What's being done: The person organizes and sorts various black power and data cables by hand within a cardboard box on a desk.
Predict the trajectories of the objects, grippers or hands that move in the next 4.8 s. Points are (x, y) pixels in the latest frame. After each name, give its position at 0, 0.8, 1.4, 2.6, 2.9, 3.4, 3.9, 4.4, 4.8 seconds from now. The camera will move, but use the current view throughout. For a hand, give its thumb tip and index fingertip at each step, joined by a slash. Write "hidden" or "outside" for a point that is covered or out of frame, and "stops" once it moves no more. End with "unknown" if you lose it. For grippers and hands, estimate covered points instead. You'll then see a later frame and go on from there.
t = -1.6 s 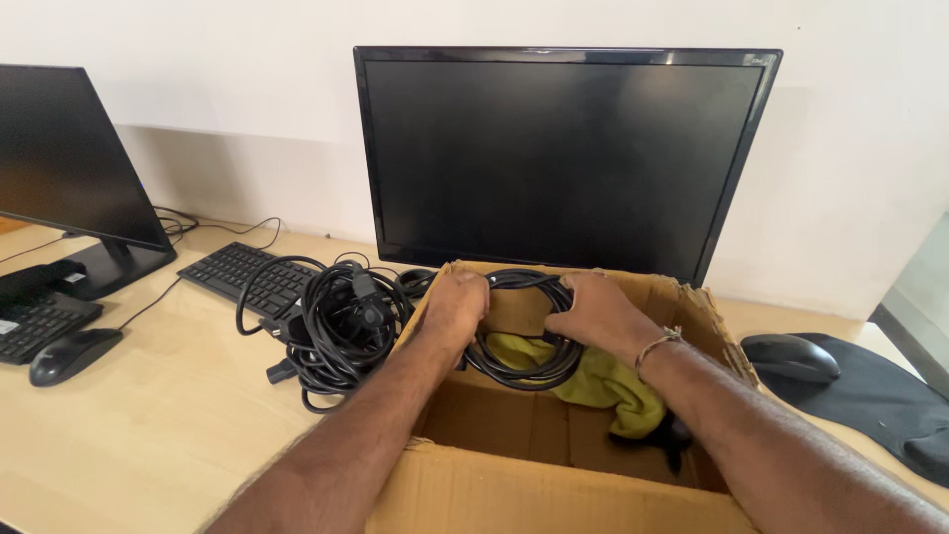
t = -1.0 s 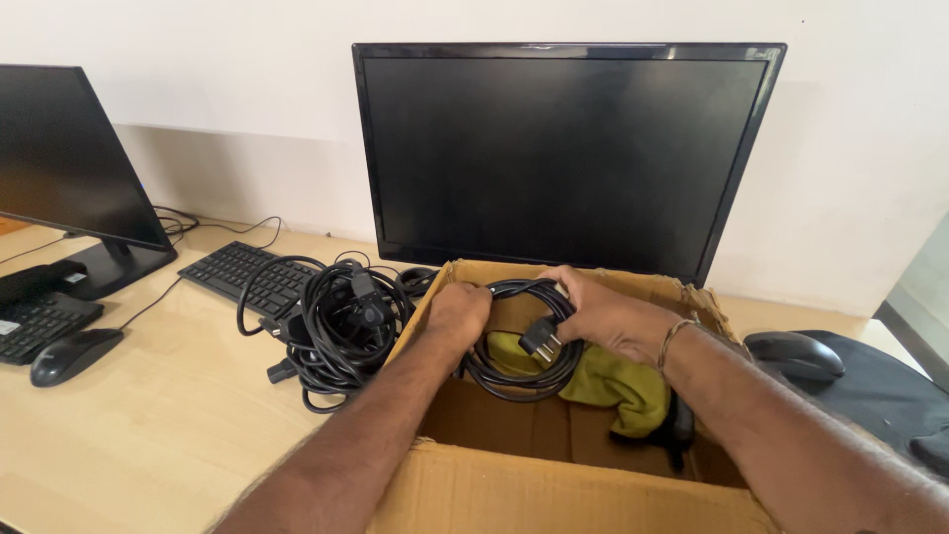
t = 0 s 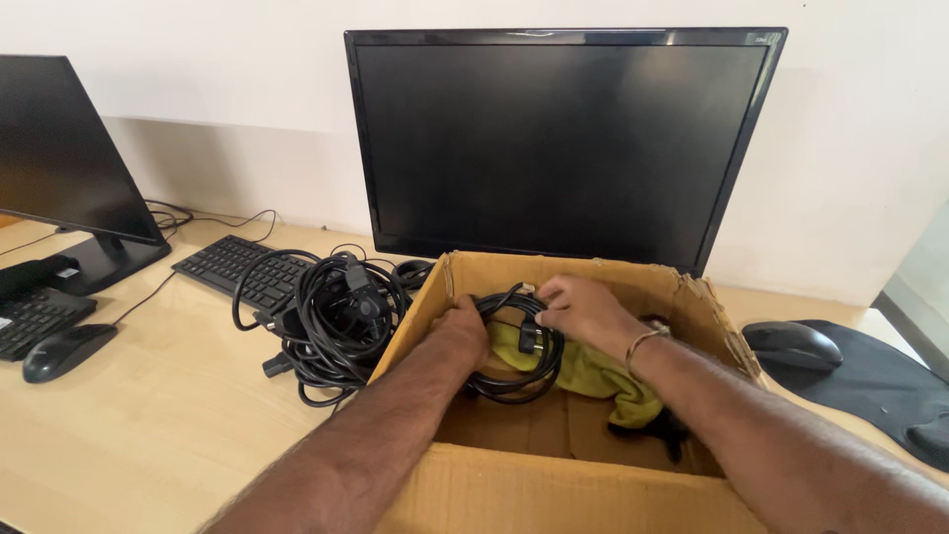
coiled black power cable with tag: (513, 346) (517, 351) (481, 392) stops
black power cable with three-pin plug: (338, 295) (338, 295) (338, 295) (359, 296) (351, 276) (317, 169) (507, 253) (520, 298) (520, 322)
left hand: (482, 348)/(461, 303) (479, 341)/(469, 323) (462, 265)/(452, 247) (336, 267)/(319, 276) (330, 237)/(325, 267) (315, 100)/(311, 131) (498, 194)/(505, 222) (534, 255)/(525, 283) (535, 303)/(530, 298)
right hand: (537, 319)/(538, 295) (547, 342)/(521, 311) (487, 278)/(504, 289) (396, 291)/(398, 297) (375, 267)/(394, 283) (380, 235)/(403, 226) (552, 166)/(520, 179) (523, 285)/(536, 222) (542, 298)/(547, 277)

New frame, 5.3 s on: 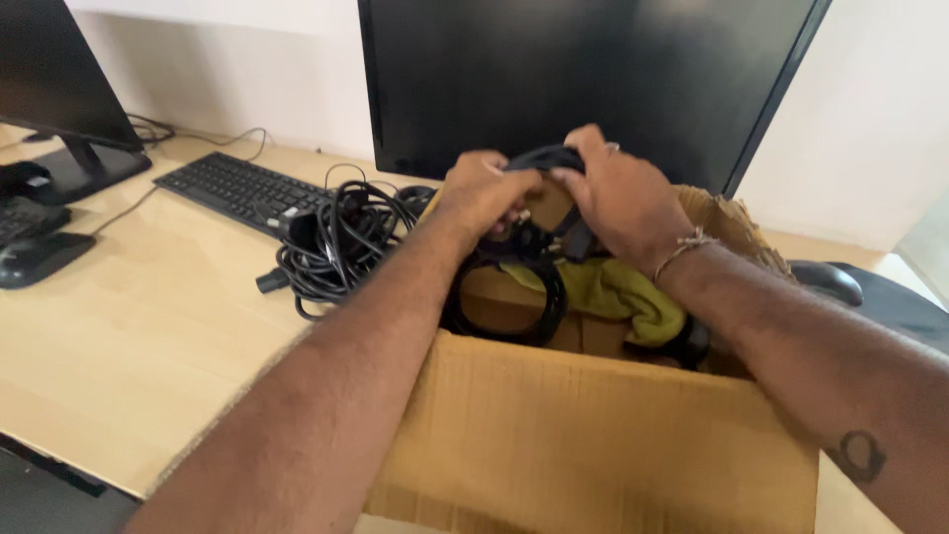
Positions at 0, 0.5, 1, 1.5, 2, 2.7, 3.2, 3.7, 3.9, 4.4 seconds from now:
black power cable with three-pin plug: (540, 208) (549, 175) (549, 225) (548, 230) (547, 238) (544, 229) (544, 223) (559, 198) (573, 249) (569, 265)
left hand: (540, 186)/(527, 192) (523, 150)/(525, 173) (535, 197)/(532, 207) (543, 177)/(548, 205) (534, 193)/(518, 219) (536, 169)/(502, 192) (536, 155)/(507, 185) (524, 121)/(491, 164) (569, 186)/(522, 199) (570, 221)/(524, 217)
right hand: (559, 170)/(580, 152) (588, 132)/(593, 130) (570, 215)/(581, 226) (556, 203)/(585, 218) (605, 195)/(614, 203) (631, 211)/(640, 190) (605, 234)/(618, 256) (612, 188)/(632, 165) (625, 178)/(665, 139) (644, 196)/(644, 171)

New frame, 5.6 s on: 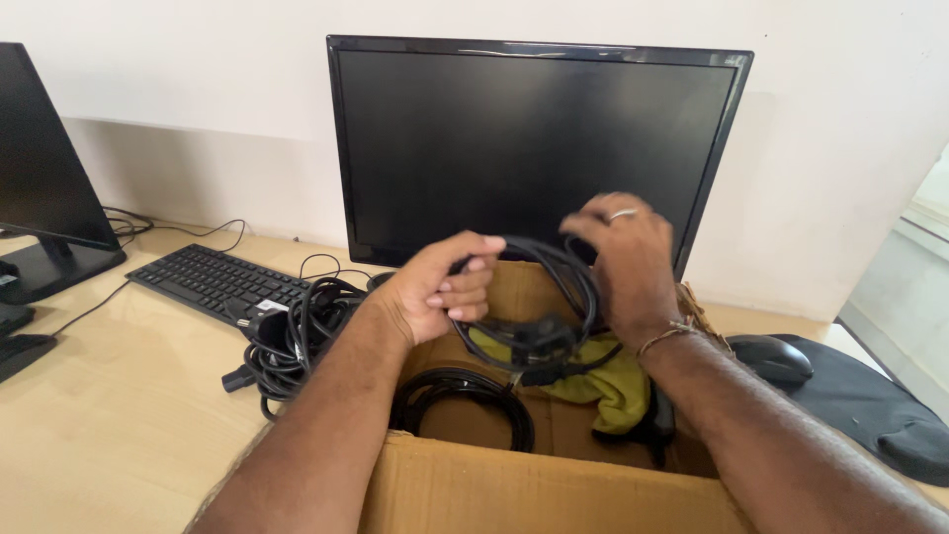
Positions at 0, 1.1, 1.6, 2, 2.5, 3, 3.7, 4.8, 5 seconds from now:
black power cable with three-pin plug: (531, 306) (472, 254) (504, 275) (543, 312) (531, 275) (474, 236) (492, 258) (502, 298) (495, 306)
left hand: (498, 241)/(465, 266) (456, 207)/(455, 237) (507, 222)/(499, 270) (558, 288)/(549, 300) (493, 213)/(489, 242) (450, 186)/(441, 221) (500, 217)/(491, 238) (540, 255)/(521, 287) (530, 263)/(497, 287)
right hand: (586, 248)/(565, 223) (511, 347)/(502, 336) (511, 286)/(516, 257) (540, 236)/(569, 225) (545, 279)/(565, 281) (504, 331)/(513, 250) (488, 316)/(474, 314) (542, 263)/(560, 247) (549, 258)/(553, 240)

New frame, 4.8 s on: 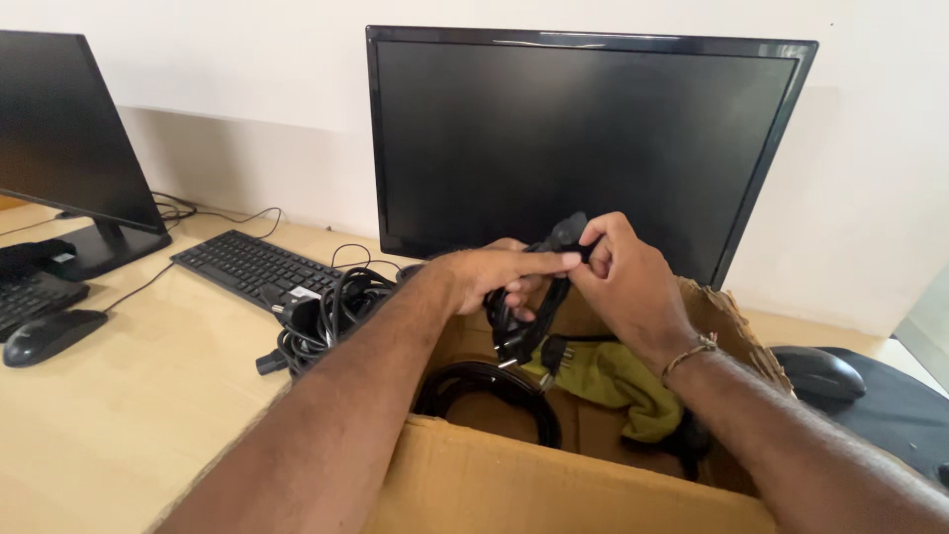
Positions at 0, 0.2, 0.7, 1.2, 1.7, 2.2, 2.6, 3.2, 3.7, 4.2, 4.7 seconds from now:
black power cable with three-pin plug: (531, 297) (522, 305) (532, 316) (545, 328) (540, 332) (555, 336) (554, 353) (573, 321) (590, 341) (564, 339) (559, 319)
left hand: (571, 254)/(550, 286) (560, 262)/(525, 285) (557, 238)/(561, 316) (532, 234)/(538, 290) (535, 235)/(534, 294) (566, 292)/(551, 303) (553, 320)/(550, 326) (562, 277)/(558, 280) (593, 309)/(591, 308) (562, 309)/(559, 314) (540, 276)/(541, 290)
right hand: (573, 262)/(592, 246) (580, 257)/(585, 239) (536, 329)/(537, 274) (563, 287)/(541, 246) (557, 294)/(538, 250) (577, 299)/(569, 295) (583, 352)/(568, 349) (575, 249)/(594, 303) (609, 247)/(600, 302) (585, 249)/(609, 308) (576, 266)/(598, 288)

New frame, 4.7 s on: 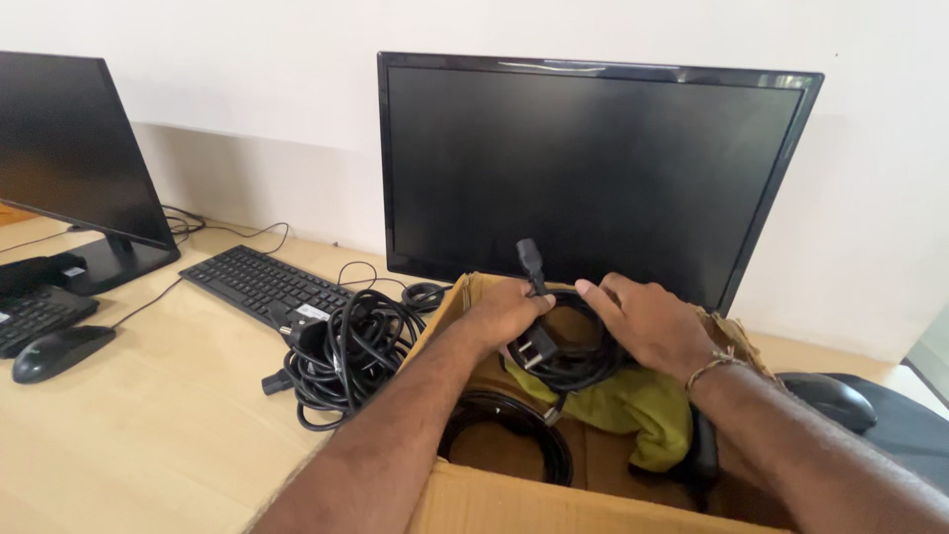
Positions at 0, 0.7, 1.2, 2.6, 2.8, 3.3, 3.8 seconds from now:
black power cable with three-pin plug: (566, 340) (553, 368) (546, 361) (340, 295) (324, 321) (347, 266) (525, 298)
left hand: (548, 297)/(549, 310) (536, 308)/(536, 338) (530, 288)/(535, 321) (336, 240)/(340, 271) (350, 274)/(330, 297) (350, 254)/(353, 265) (499, 280)/(503, 290)
right hand: (585, 288)/(607, 309) (574, 343)/(582, 349) (567, 301)/(569, 313) (385, 278)/(409, 233) (383, 317)/(403, 298) (406, 242)/(428, 227) (542, 269)/(549, 257)

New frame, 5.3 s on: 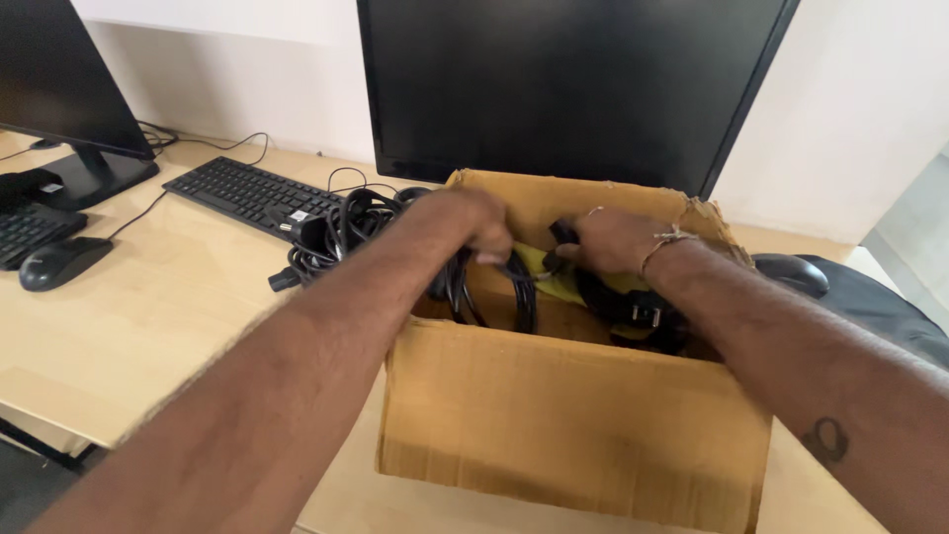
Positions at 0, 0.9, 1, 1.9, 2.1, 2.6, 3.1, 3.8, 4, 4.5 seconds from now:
coiled black power cable with tag: (489, 289) (475, 187) (487, 172) (472, 136) (486, 158) (510, 207) (536, 198) (517, 207) (516, 201) (509, 217)
left hand: (479, 262)/(472, 257) (501, 124)/(499, 136) (512, 105)/(510, 123) (494, 84)/(476, 80) (522, 129)/(494, 103) (533, 130)/(527, 181) (547, 172)/(549, 189) (535, 143)/(502, 195) (500, 113)/(515, 184) (527, 175)/(522, 201)
right hand: (557, 257)/(576, 252) (495, 211)/(504, 187) (498, 201)/(506, 184) (501, 213)/(513, 206) (503, 204)/(503, 194) (530, 176)/(541, 135) (561, 156)/(564, 154) (533, 182)/(531, 128) (538, 170)/(539, 164) (541, 201)/(549, 202)

